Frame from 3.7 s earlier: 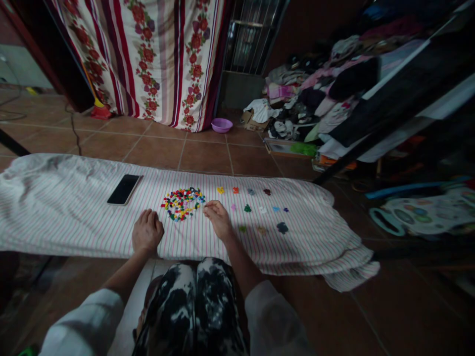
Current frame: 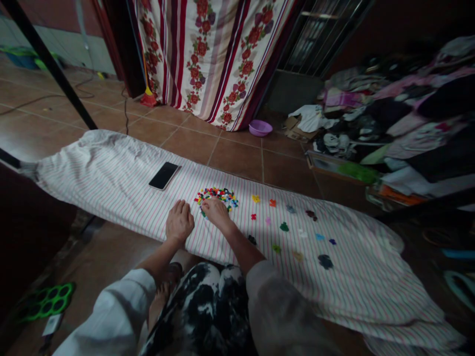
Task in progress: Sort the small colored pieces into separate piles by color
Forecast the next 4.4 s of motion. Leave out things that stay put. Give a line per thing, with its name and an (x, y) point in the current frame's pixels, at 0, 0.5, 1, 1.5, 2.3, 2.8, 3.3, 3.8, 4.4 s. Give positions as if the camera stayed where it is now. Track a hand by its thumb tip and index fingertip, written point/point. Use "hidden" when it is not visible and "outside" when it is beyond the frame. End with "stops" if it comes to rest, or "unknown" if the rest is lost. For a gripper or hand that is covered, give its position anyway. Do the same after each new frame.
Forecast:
small dark blue piece: hidden hidden (218, 206) (303, 234) (337, 242) stops
right hand: (204, 205)/(202, 208) (203, 206)/(201, 206) (217, 209)/(216, 206) (301, 237)/(295, 231) (334, 244)/(330, 238) (338, 245)/(330, 236) (337, 244)/(330, 236) (335, 243)/(330, 237) (272, 210)/(267, 206)

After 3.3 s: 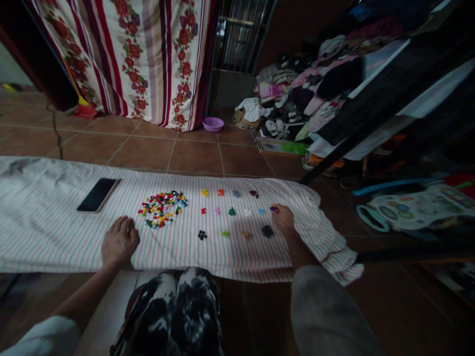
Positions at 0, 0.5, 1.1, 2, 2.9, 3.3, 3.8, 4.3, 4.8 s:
small black piece: hidden hidden hidden hidden (185, 226) (203, 226) (201, 229) (200, 232) hidden
right hand: (274, 211)/(270, 207) (272, 211)/(270, 208) (213, 199)/(210, 197) (151, 210)/(149, 209) (187, 231)/(184, 229) (208, 230)/(202, 227) (204, 230)/(201, 227) (201, 232)/(200, 228) (188, 218)/(183, 217)

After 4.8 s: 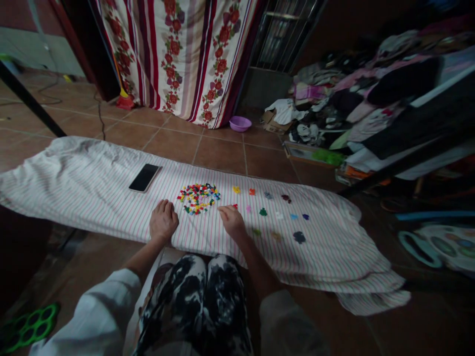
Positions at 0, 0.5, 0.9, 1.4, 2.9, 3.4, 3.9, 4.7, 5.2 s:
small black piece: hidden hidden hidden (209, 201) (243, 226) (252, 249) (249, 248) (236, 224) (236, 226)
right hand: (222, 211)/(217, 209) (213, 204)/(207, 201) (211, 205)/(206, 202) (211, 204)/(207, 203) (245, 236)/(239, 223) (256, 258)/(248, 245) (253, 257)/(245, 246) (234, 231)/(233, 220) (234, 231)/(233, 222)

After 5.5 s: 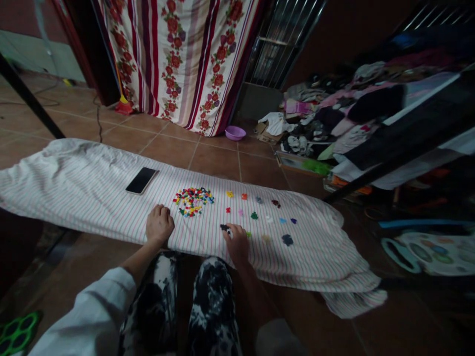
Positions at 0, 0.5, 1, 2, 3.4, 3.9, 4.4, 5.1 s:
small dark gray piece: hidden hidden hidden (188, 199) (265, 228) (296, 239) (293, 238) hidden
right hand: (226, 231)/(226, 226) (226, 230)/(226, 226) (204, 214)/(201, 212) (189, 199)/(188, 199) (267, 232)/(263, 227) (301, 243)/(295, 238) (298, 243)/(291, 237) (297, 238)/(295, 232)

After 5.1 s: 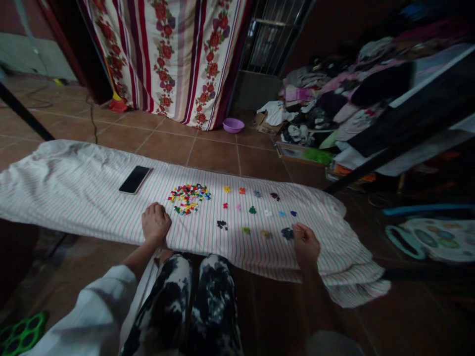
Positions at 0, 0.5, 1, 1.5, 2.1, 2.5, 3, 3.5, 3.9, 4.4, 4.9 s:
small light blue piece: hidden hidden hidden hidden (205, 197) (228, 194) (284, 208) (283, 211) (282, 212) hidden hidden
right hand: (296, 231)/(294, 224) (222, 216)/(217, 214) (210, 202)/(205, 199) (206, 199)/(206, 197) (206, 201)/(204, 198) (230, 198)/(225, 194) (288, 211)/(282, 205) (288, 215)/(281, 209) (285, 216)/(278, 209) (289, 214)/(280, 209) (230, 196)/(225, 195)

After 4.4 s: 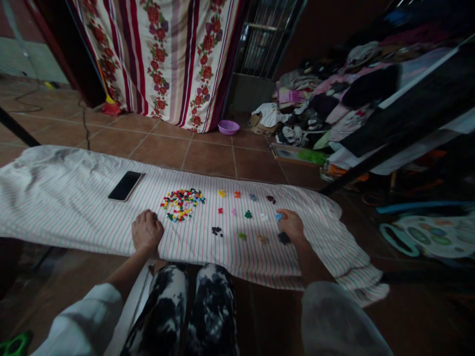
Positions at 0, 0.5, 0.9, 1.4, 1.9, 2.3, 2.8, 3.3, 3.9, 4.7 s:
small light blue piece: hidden hidden hidden hidden (203, 195) (225, 196) (279, 214) (281, 217) hidden hidden
right hand: (285, 217)/(276, 212) (224, 200)/(219, 199) (207, 198)/(202, 199) (205, 199)/(200, 198) (207, 199)/(202, 196) (227, 199)/(222, 197) (284, 217)/(278, 212) (286, 223)/(279, 217) (265, 211)/(259, 206) (200, 201)/(198, 199)

